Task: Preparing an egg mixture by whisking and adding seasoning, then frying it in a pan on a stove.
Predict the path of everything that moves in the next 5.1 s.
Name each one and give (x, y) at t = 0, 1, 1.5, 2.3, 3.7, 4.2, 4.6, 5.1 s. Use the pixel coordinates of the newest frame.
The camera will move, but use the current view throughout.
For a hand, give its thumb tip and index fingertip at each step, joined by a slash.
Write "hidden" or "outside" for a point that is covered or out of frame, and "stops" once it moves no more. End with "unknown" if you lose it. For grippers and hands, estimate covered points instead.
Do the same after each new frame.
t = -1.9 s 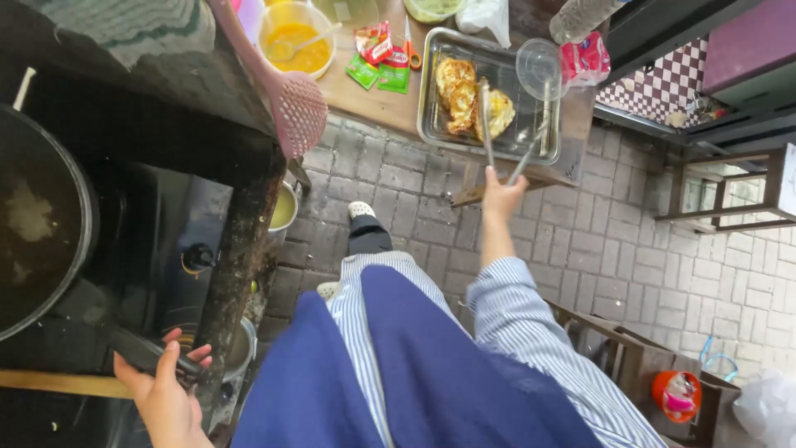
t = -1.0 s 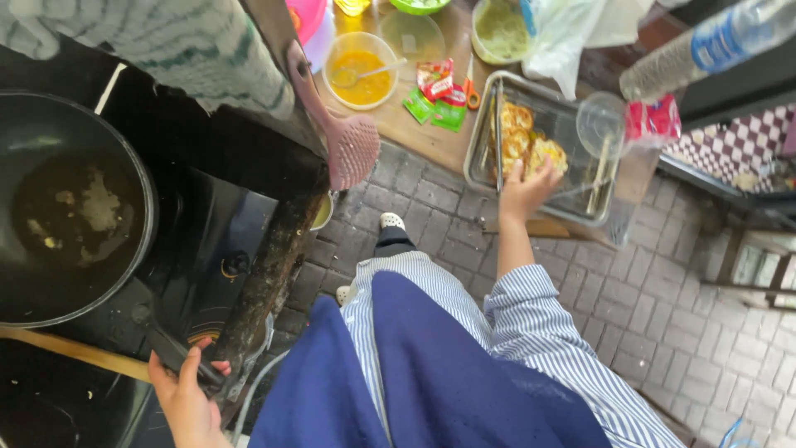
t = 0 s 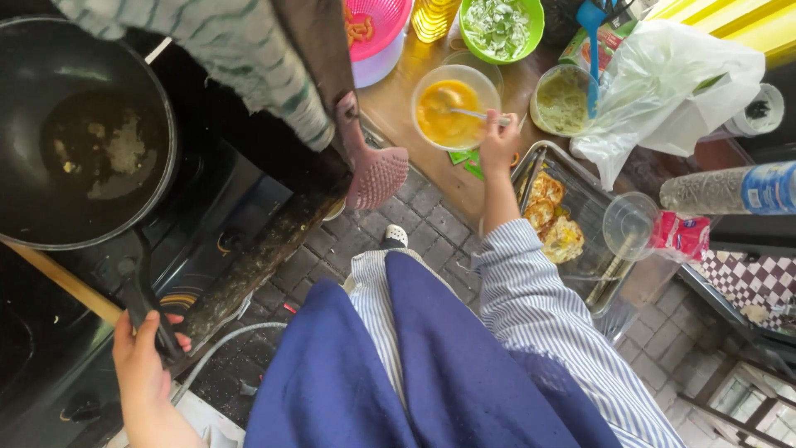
clear plastic bowl of beaten egg: (455, 108) (310, 274) (283, 283) (237, 284) (343, 295) (445, 333) outside outside
metal spoon: (468, 113) (310, 282) (235, 294) (243, 297) (354, 296) (476, 348) outside outside
left hand: (151, 312)/(149, 306) (266, 313)/(253, 267) (264, 276)/(260, 235) (238, 299)/(221, 246) (236, 239)/(271, 234) (220, 224)/(206, 226) unknown
right hand: (494, 109)/(496, 124) (385, 228)/(390, 240) (329, 238)/(342, 239) (329, 225)/(353, 229) (399, 269)/(400, 242) (472, 331)/(480, 310) outside outside

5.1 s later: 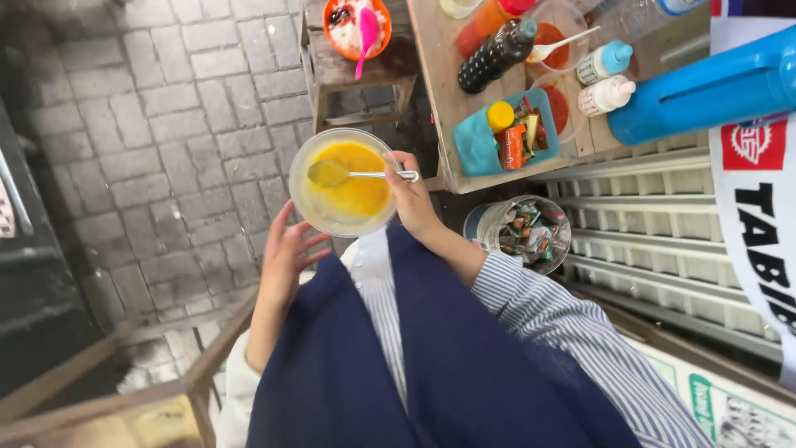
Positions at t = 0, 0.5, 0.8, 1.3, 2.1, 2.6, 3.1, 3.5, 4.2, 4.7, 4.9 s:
clear plastic bowl of beaten egg: (346, 182) (365, 96) (387, 65) (408, 49) (414, 38) (421, 38) stops
metal spoon: (362, 174) (380, 96) (401, 63) (424, 45) (431, 34) (438, 34) stops
left hand: (296, 228)/(290, 205) (331, 108)/(325, 87) (360, 76)/(355, 62) (382, 57)/(374, 49) (388, 40)/(383, 32) (393, 43)/(390, 35) (395, 44)/(390, 32) (397, 42)/(390, 35) stops
right hand: (389, 169)/(385, 157) (434, 147)/(447, 133) (527, 161)/(535, 152) (533, 137)/(536, 137) (542, 139)/(552, 132) (509, 157)/(523, 147) (502, 163)/(496, 151) (486, 158)/(493, 163) (486, 152)/(493, 152) (492, 160)/(497, 159) (492, 160)/(502, 153)

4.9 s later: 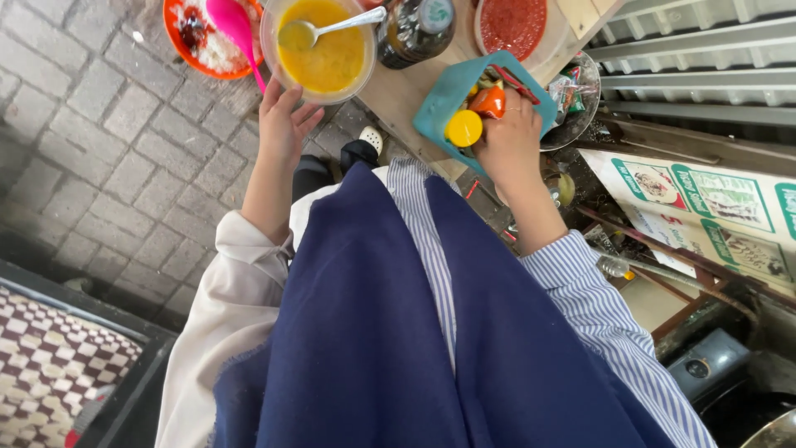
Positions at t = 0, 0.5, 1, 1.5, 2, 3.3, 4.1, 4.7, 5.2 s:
metal spoon: (331, 27) (332, 26) (327, 29) (326, 36) (320, 40) (335, 27) stops
red Royco seasoning sachet: hidden hidden hidden hidden (494, 132) (324, 70) (331, 57) (365, 109) (358, 110)
left hand: (297, 86)/(286, 65) (294, 85)/(282, 62) (294, 86)/(280, 69) (295, 94)/(283, 75) (292, 96)/(276, 81) (294, 66)/(293, 65) (303, 63)/(304, 64) (338, 114)/(350, 129) (345, 112)/(354, 135)
right hand: (479, 137)/(486, 119) (483, 127)/(496, 119) (482, 128)/(488, 123) (475, 128)/(481, 122) (513, 132)/(512, 131) (348, 71)/(340, 47) (331, 72)/(346, 50) (370, 86)/(378, 109) (360, 85)/(375, 101)

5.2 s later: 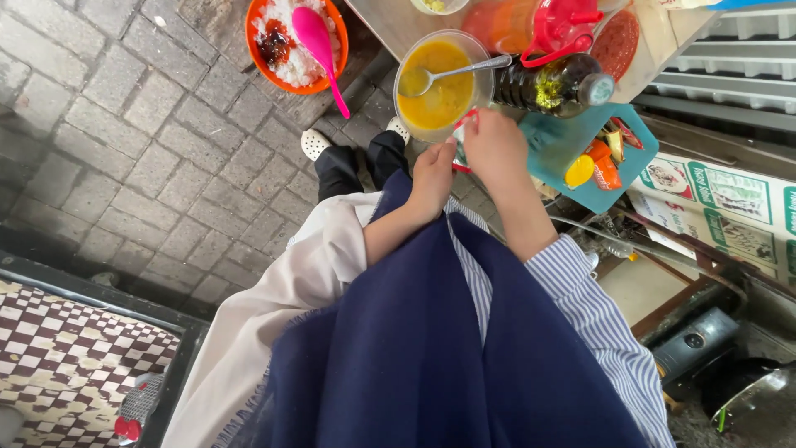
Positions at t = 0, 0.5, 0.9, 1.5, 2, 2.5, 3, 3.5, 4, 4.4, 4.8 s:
red Royco seasoning sachet: (461, 139) (466, 127) (465, 129) (465, 93) (460, 85) (434, 102) (420, 89) (421, 88) (416, 93) (427, 95) (418, 99)
orange seasoning pouch: (603, 165) (603, 165) (603, 165) (603, 165) (603, 165) (603, 165) (603, 165) (603, 165) (603, 165) (605, 125) (609, 129)
left hand: (447, 140)/(455, 162) (448, 138)/(457, 154) (449, 136)/(452, 161) (438, 90)/(434, 96) (441, 77)/(445, 83) (425, 101)/(418, 99) (406, 97)/(415, 83) (419, 93)/(404, 95) (414, 95)/(404, 98) (426, 97)/(411, 102) (417, 101)/(404, 104)
right hand: (469, 118)/(477, 130) (472, 104)/(481, 111) (470, 110)/(478, 106) (492, 98)/(481, 81) (470, 99)/(470, 93) (490, 180)/(493, 162) (577, 159)/(581, 176) (572, 165)/(573, 161) (596, 148)/(582, 164) (591, 150)/(579, 162) (589, 163)/(588, 169)

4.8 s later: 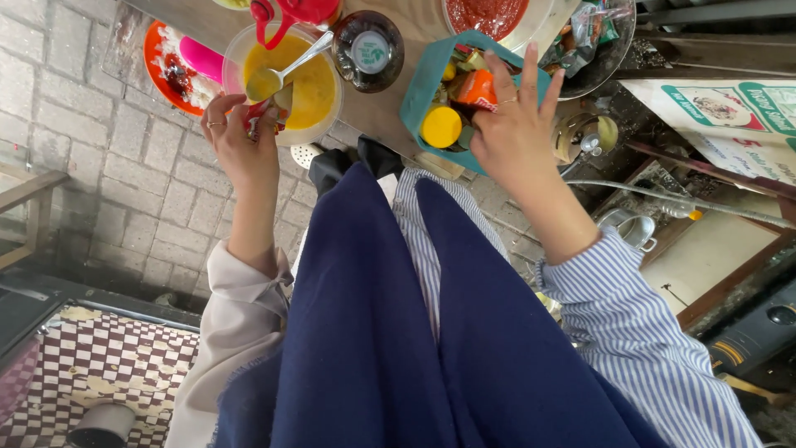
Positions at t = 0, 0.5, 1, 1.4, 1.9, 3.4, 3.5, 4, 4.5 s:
red Royco seasoning sachet: (270, 106) (277, 104) (277, 107) (282, 111) (274, 101) (280, 76) (289, 80) (333, 111) (660, 105)
red Royco seasoning sachet: hidden hidden hidden (487, 117) (555, 108) (598, 130) (579, 141) (595, 180) (665, 168)
orange seasoning pouch: (478, 90) (493, 93) (507, 86) (515, 89) (497, 127) stops
left hand: (268, 109)/(256, 114) (268, 109)/(254, 107) (268, 112)/(254, 110) (273, 114)/(259, 113) (265, 113)/(260, 106) (261, 109)/(266, 102) (267, 111)/(271, 95) (319, 160)/(328, 171) (584, 181)/(584, 148)
right hand: (480, 133)/(483, 140) (489, 140)/(500, 145) (521, 140)/(526, 143) (515, 109)/(521, 131) (611, 103)/(618, 110) (645, 143)/(647, 122) (633, 139)/(635, 132) (634, 157)/(638, 139) (691, 114)/(682, 130)

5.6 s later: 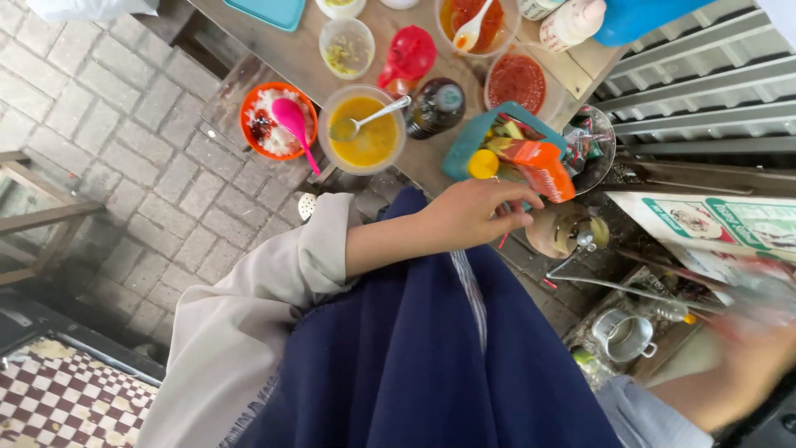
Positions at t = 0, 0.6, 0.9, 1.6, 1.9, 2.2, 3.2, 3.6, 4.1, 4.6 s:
red Royco seasoning sachet: (746, 299) (373, 247) (346, 263) (259, 152) (164, 104) (127, 56) outside outside outside outside
left hand: (529, 221)/(538, 210) (373, 256)/(374, 243) (337, 241)/(336, 244) (252, 142)/(251, 135) (141, 101)/(141, 97) (101, 46)/(110, 44) outside outside outside outside
right hand: (728, 306)/(740, 296) (385, 244)/(385, 243) (368, 233)/(361, 247) (293, 134)/(292, 132) (227, 60)/(233, 55) outside (209, 10)/(235, 29) outside/(225, 3) outside outside

